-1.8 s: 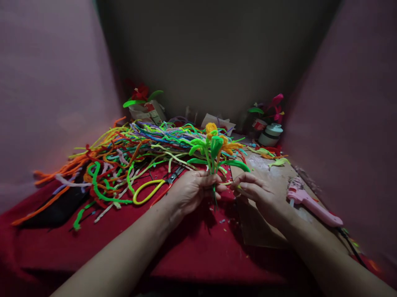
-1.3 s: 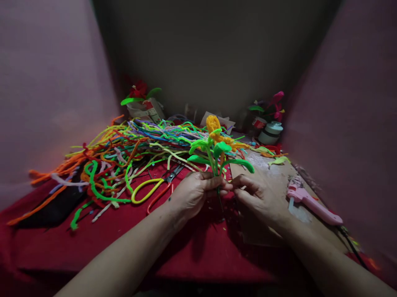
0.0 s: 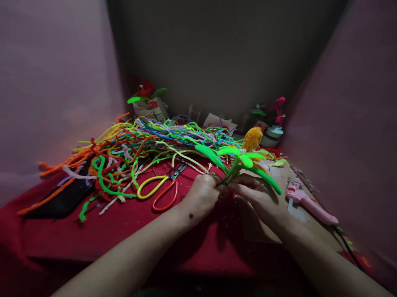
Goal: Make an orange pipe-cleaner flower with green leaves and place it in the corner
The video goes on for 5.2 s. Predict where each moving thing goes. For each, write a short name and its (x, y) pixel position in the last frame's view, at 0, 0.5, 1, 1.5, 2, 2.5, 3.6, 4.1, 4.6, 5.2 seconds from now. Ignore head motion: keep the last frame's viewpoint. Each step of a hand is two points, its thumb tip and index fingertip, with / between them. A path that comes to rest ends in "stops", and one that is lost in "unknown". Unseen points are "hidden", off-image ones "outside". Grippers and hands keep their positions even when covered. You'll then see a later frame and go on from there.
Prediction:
orange and green pipe-cleaner flower bunch: (239, 163) (240, 162) (243, 161) (248, 158) (250, 163) (254, 161) (260, 163) (249, 159) (248, 160) (245, 158)
left hand: (229, 190)/(231, 196) (234, 192)/(237, 195) (242, 193)/(241, 200) (240, 184)/(234, 193) (241, 191)/(239, 195) (244, 184)/(240, 204) (244, 187)/(239, 208) (240, 178)/(240, 198) (235, 176)/(228, 188) (234, 175)/(223, 192)
right hand: (231, 184)/(232, 190) (229, 182)/(233, 188) (234, 184)/(236, 193) (236, 184)/(231, 184) (236, 194)/(241, 199) (244, 184)/(238, 182) unknown

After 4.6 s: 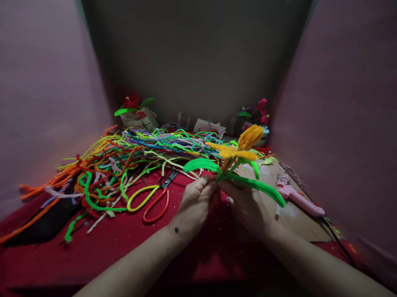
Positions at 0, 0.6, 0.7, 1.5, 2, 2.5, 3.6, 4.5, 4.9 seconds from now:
orange and green pipe-cleaner flower bunch: (232, 163) (228, 161) (228, 160) (235, 159) (231, 158) (227, 155) (232, 159) (233, 158) (242, 162)
left hand: (221, 180)/(216, 192) (219, 179)/(210, 197) (220, 178)/(211, 194) (222, 186)/(225, 199) (219, 185)/(214, 197) (222, 182)/(219, 191) (224, 185)/(222, 198) (225, 183)/(223, 195) (226, 189)/(227, 203)
right hand: (220, 182)/(214, 177) (222, 185)/(225, 180) (224, 182)/(226, 177) (221, 184)/(226, 193) (218, 188)/(220, 185) (222, 180)/(222, 177) (223, 177)/(224, 202) (227, 180)/(229, 183) (223, 189)/(221, 190)

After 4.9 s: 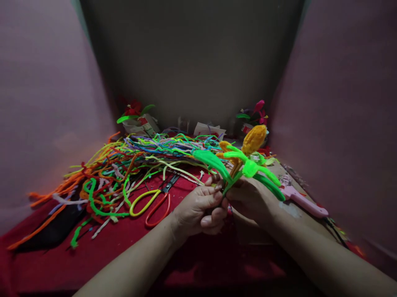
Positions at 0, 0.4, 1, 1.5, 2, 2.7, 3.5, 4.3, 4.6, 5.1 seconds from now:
orange and green pipe-cleaner flower bunch: (239, 165) (238, 164) (225, 161) (236, 164) (229, 162) (236, 162) (232, 162) (232, 163) (230, 162) (228, 159)
left hand: (224, 192)/(225, 207) (215, 190)/(220, 192) (220, 186)/(218, 194) (225, 193)/(225, 204) (223, 185)/(221, 199) (224, 190)/(224, 203) (220, 188)/(220, 192) (225, 187)/(224, 196) (221, 188)/(219, 197) (221, 183)/(219, 192)
right hand: (222, 192)/(220, 193) (219, 182)/(219, 185) (221, 182)/(221, 191) (224, 183)/(220, 189) (224, 182)/(220, 196) (226, 184)/(220, 190) (223, 183)/(216, 188) stops

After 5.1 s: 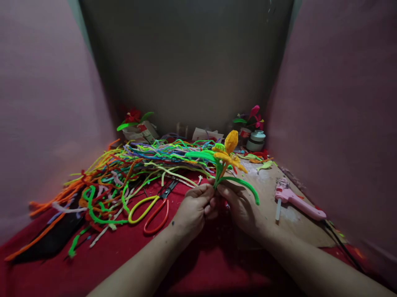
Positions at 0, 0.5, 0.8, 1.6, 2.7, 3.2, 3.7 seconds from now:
orange and green pipe-cleaner flower bunch: (224, 163) (231, 168) (231, 169) (228, 165) (223, 166) (229, 168) (239, 166)
left hand: (218, 187)/(216, 197) (221, 193)/(221, 203) (223, 192)/(224, 201) (220, 195)/(222, 203) (214, 191)/(217, 201) (220, 193)/(218, 202) (228, 181)/(229, 190)
right hand: (219, 186)/(215, 196) (220, 187)/(216, 193) (218, 187)/(213, 200) (221, 189)/(225, 203) (219, 189)/(219, 200) (222, 188)/(221, 200) unknown

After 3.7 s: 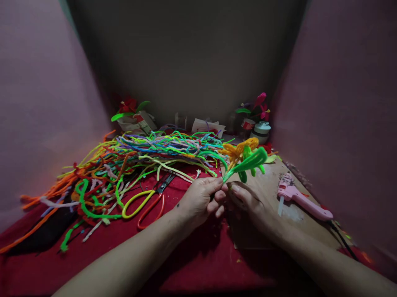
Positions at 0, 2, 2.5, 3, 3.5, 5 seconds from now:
orange and green pipe-cleaner flower bunch: (239, 162) (231, 173) stops
scissors with red and yellow handles: (151, 198) hidden (216, 231) (217, 225) (208, 226) hidden
small roll of clear yellowish tape: hidden (244, 197) (246, 197) (248, 197) (250, 196) (249, 209)

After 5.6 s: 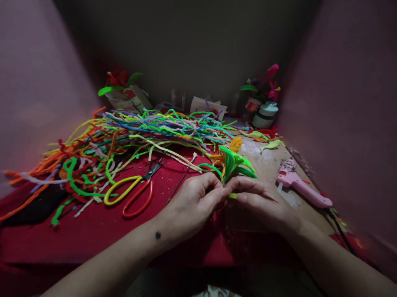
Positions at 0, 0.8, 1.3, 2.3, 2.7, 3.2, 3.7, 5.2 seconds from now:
orange and green pipe-cleaner flower bunch: (230, 163) (230, 163) (232, 161) (224, 146) (226, 148) (234, 150) (217, 145) (216, 152)
small roll of clear yellowish tape: (238, 197) (258, 207) (253, 209) (253, 225) (253, 225) hidden hidden hidden
left hand: (230, 190)/(220, 202) (216, 183)/(210, 191) (229, 193)/(223, 198) (215, 176)/(216, 169) (217, 173)/(213, 179) (218, 176)/(209, 169) (219, 167)/(213, 168) (225, 169)/(218, 173)
right hand: (235, 196)/(227, 197) (246, 211)/(239, 200) (246, 195)/(239, 194) (219, 174)/(217, 171) (217, 180)/(215, 172) (215, 182)/(216, 175) (214, 175)/(211, 169) (222, 175)/(223, 186)

